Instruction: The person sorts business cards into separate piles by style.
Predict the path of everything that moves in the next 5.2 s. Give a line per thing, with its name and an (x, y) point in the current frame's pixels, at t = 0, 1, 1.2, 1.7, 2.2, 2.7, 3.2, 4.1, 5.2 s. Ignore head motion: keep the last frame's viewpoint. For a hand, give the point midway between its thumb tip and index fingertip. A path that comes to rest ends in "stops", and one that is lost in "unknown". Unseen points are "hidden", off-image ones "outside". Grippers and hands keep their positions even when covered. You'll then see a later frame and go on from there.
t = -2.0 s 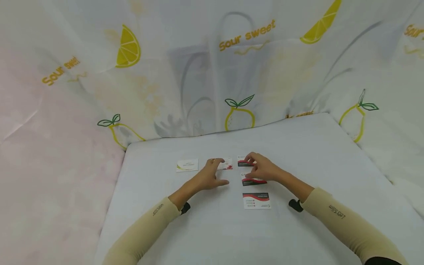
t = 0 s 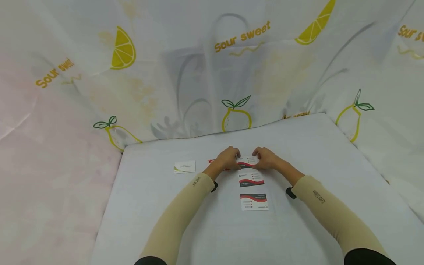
white business card with red and black wave: (251, 180) (251, 180) (251, 180) (250, 179) (250, 179) (250, 179) (250, 178) (248, 175) (248, 164)
left hand: (237, 163) (240, 161) (240, 169) (238, 177) (238, 179) (239, 181) (239, 180) (239, 177) (238, 165)
right hand: (250, 162) (253, 160) (254, 165) (250, 174) (249, 177) (250, 178) (250, 178) (248, 173) (247, 164)

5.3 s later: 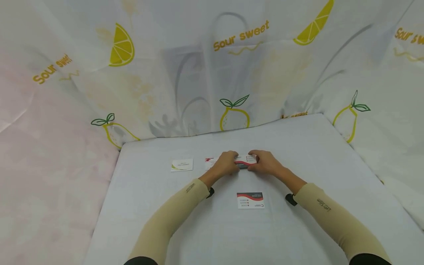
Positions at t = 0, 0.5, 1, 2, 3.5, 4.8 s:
white business card with red and black wave: (250, 200) (250, 200) (250, 200) (250, 200) (250, 200) (246, 188)
left hand: (235, 163) (235, 161) (235, 164) (235, 163) (239, 196) (241, 189)
right hand: (245, 162) (245, 161) (246, 161) (248, 161) (252, 197) (247, 187)

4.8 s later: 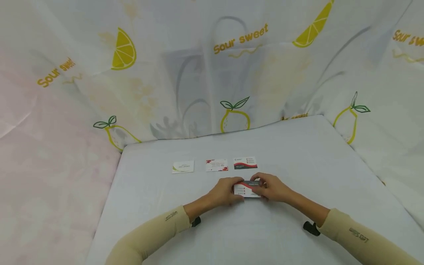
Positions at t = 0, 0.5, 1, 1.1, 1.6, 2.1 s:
white business card with red and black wave: (247, 189) (247, 174) (247, 163) stops
left hand: (241, 191) (241, 177) (239, 165) stops
right hand: (248, 188) (248, 177) (246, 163) stops

